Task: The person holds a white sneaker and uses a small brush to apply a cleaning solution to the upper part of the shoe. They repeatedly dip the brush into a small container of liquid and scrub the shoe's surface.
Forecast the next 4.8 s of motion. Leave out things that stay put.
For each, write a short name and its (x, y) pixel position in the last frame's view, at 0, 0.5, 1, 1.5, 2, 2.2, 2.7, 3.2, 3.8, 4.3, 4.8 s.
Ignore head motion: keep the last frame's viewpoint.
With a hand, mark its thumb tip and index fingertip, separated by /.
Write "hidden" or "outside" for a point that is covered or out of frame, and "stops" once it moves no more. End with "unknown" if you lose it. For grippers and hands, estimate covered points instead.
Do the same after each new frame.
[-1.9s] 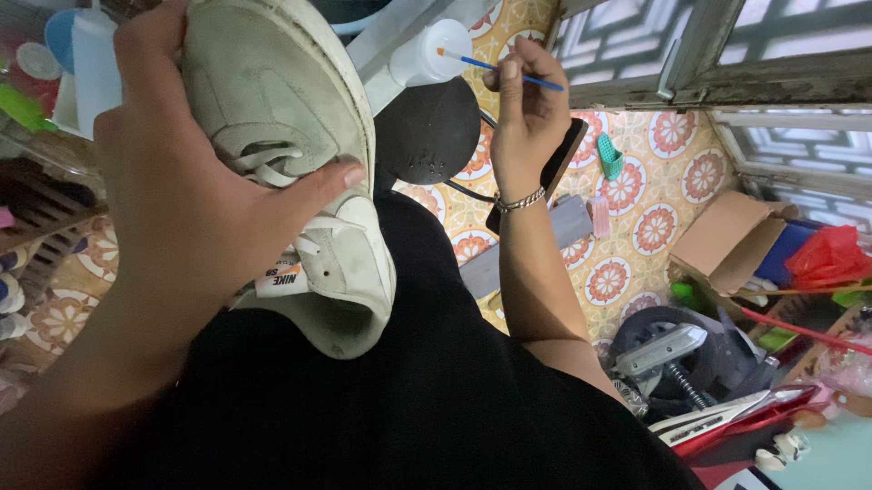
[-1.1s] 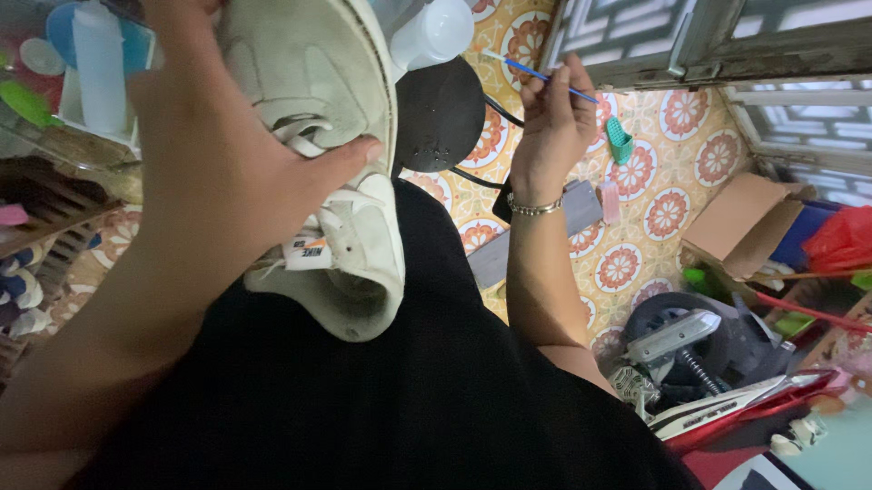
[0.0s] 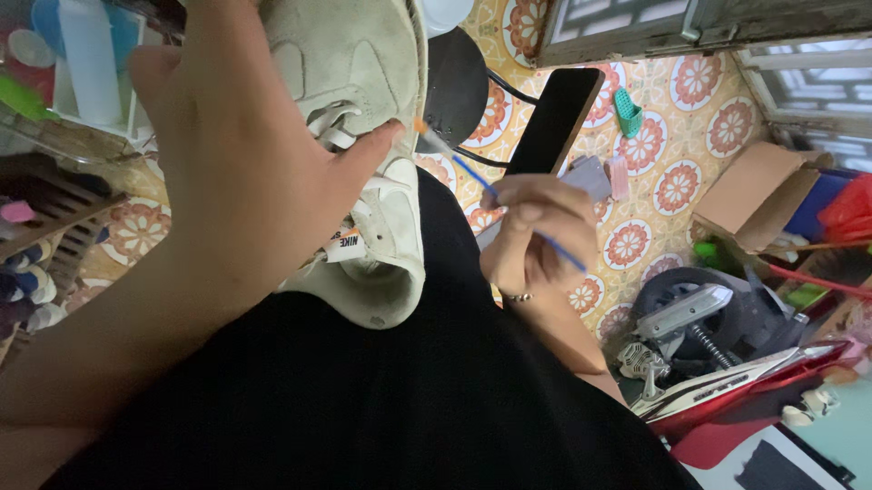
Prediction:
white sneaker: (352, 143) (354, 142) (347, 135) (342, 138) (343, 137) (346, 143) (354, 146) (357, 147) (384, 169) (362, 161) (320, 145)
small blue-handled brush: (499, 196) (503, 218) (514, 216) (505, 205) (507, 229) (507, 203) (499, 204) (610, 215) (609, 187) (593, 214) (548, 205)
left hand: (365, 148)/(255, 5) (365, 149)/(248, 4) (360, 148)/outside (364, 152)/(244, 1) (376, 149)/outside (380, 153)/outside (387, 165)/(271, 2) (414, 151)/outside (422, 127)/(346, 33) (375, 111)/(307, 6) (292, 53)/outside
right hand: (518, 204)/(536, 206) (512, 222)/(535, 222) (525, 227)/(546, 226) (523, 216)/(540, 224) (519, 229)/(534, 231) (522, 208)/(531, 218) (500, 226)/(507, 233) (648, 251)/(666, 237) (659, 226)/(688, 217) (637, 237)/(664, 220) (575, 229)/(595, 214)

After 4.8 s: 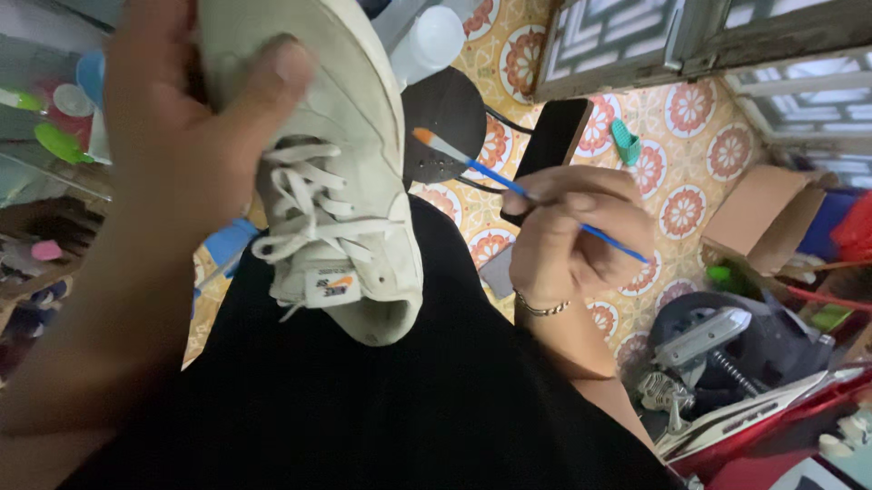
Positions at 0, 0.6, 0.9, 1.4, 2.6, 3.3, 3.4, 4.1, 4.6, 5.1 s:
white sneaker: (327, 163) (247, 139) (437, 149) (466, 119) (451, 88) (451, 88) (451, 88) (451, 88) (451, 88) hidden
white sneaker: hidden hidden hidden hidden outside (374, 84) (372, 94) (381, 109) (382, 124) (388, 123)
small blue-handled brush: (531, 197) (390, 182) hidden hidden hidden (469, 73) (466, 82) (498, 86) (525, 57) (565, 47)
left hand: (294, 68)/(270, 18) (155, 13)/(172, 12) (291, 5)/(305, 18) (461, 128)/(459, 95) outside (410, 50)/outside (410, 46)/outside (441, 57)/outside (434, 74)/outside (438, 66)/outside
right hand: (558, 218)/(576, 204) (354, 251)/(358, 172) (534, 204)/(521, 151) (505, 127)/(514, 118) outside (442, 108)/(440, 75) (432, 109)/(433, 76) (439, 104)/(452, 68) (459, 74)/(460, 49) (467, 55)/(477, 20)

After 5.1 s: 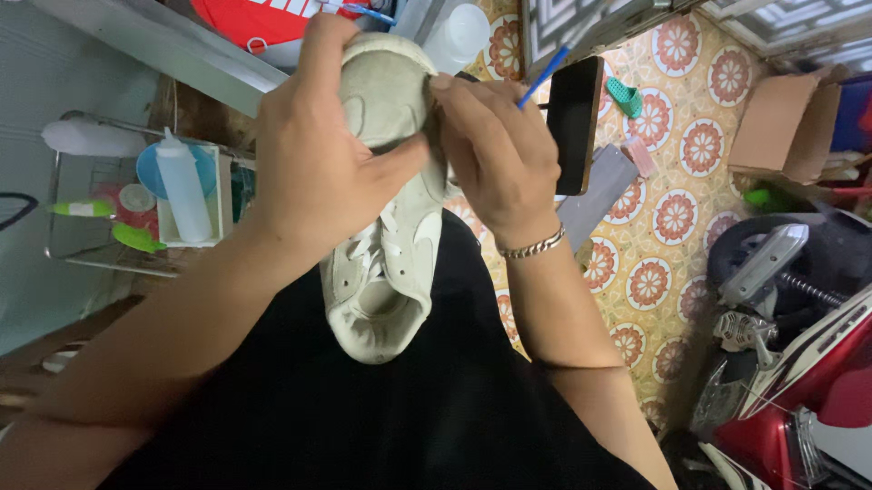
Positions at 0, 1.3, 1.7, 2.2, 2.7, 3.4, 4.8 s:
white sneaker: (386, 197) (392, 199) (398, 202) (390, 208) (392, 206) (407, 202) (399, 177)
small blue-handled brush: (545, 73) (533, 77) (537, 82) (542, 53) (514, 35) hidden (513, 119)
left hand: (421, 128)/(367, 47) (433, 143)/(374, 50) (443, 123)/(403, 68) (436, 119)/(397, 65) (439, 119)/(388, 83) (446, 187)/(464, 106) (436, 168)/(427, 105)
right hand: (448, 105)/(447, 77) (453, 132)/(460, 103) (469, 126)/(470, 96) (455, 80)/(447, 54) (455, 61)/(441, 57) (475, 76)/(456, 70) (466, 154)/(462, 120)

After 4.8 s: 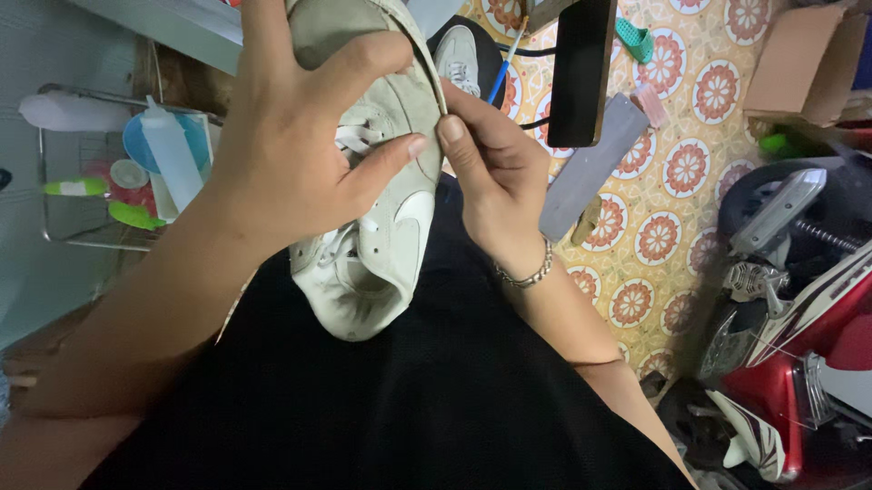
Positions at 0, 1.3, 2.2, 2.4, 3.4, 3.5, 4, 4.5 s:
white sneaker: (371, 161) (366, 162) (350, 164) (341, 181) (305, 226) (308, 226) (309, 241) (319, 240)
small blue-handled brush: (499, 82) (494, 77) (501, 105) (616, 98) (461, 44) (466, 38) (473, 32) (499, 59)
left hand: (411, 149)/(389, 78) (397, 109)/(350, 26) (371, 98)/(314, 0) (348, 86)/(277, 12) (264, 167)/(202, 126) (268, 166)/(207, 129) (274, 176)/(214, 134) (283, 165)/(221, 118)
right hand: (447, 127)/(441, 87) (447, 128)/(436, 94) (486, 132)/(523, 49) (619, 80)/(612, 27) (458, 42)/(460, 30) (464, 34)/(466, 17) (504, 20)/(496, 6) (523, 48)/(518, 36)

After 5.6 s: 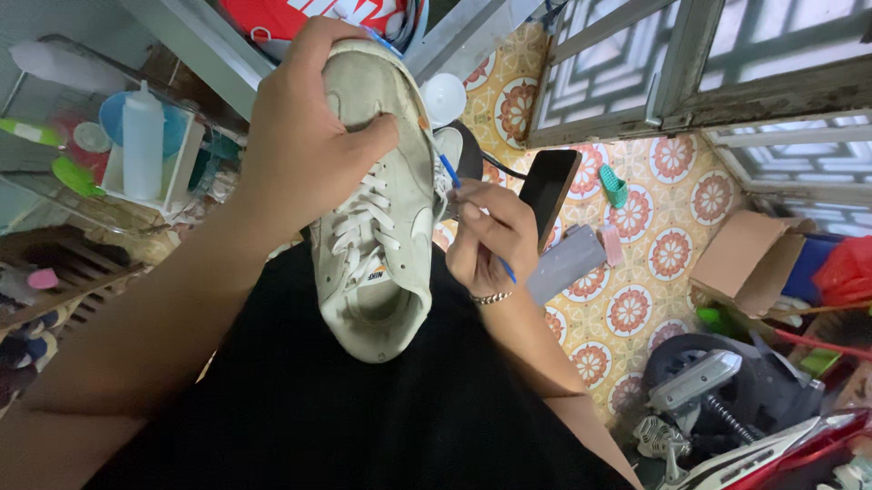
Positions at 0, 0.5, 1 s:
small blue-handled brush: (466, 199) (478, 191) (485, 190)
left hand: (383, 118)/(360, 54) (388, 119)/(363, 56) (402, 120)/(384, 45)
right hand: (468, 198)/(472, 205) (480, 201)/(488, 205) (496, 203)/(504, 211)

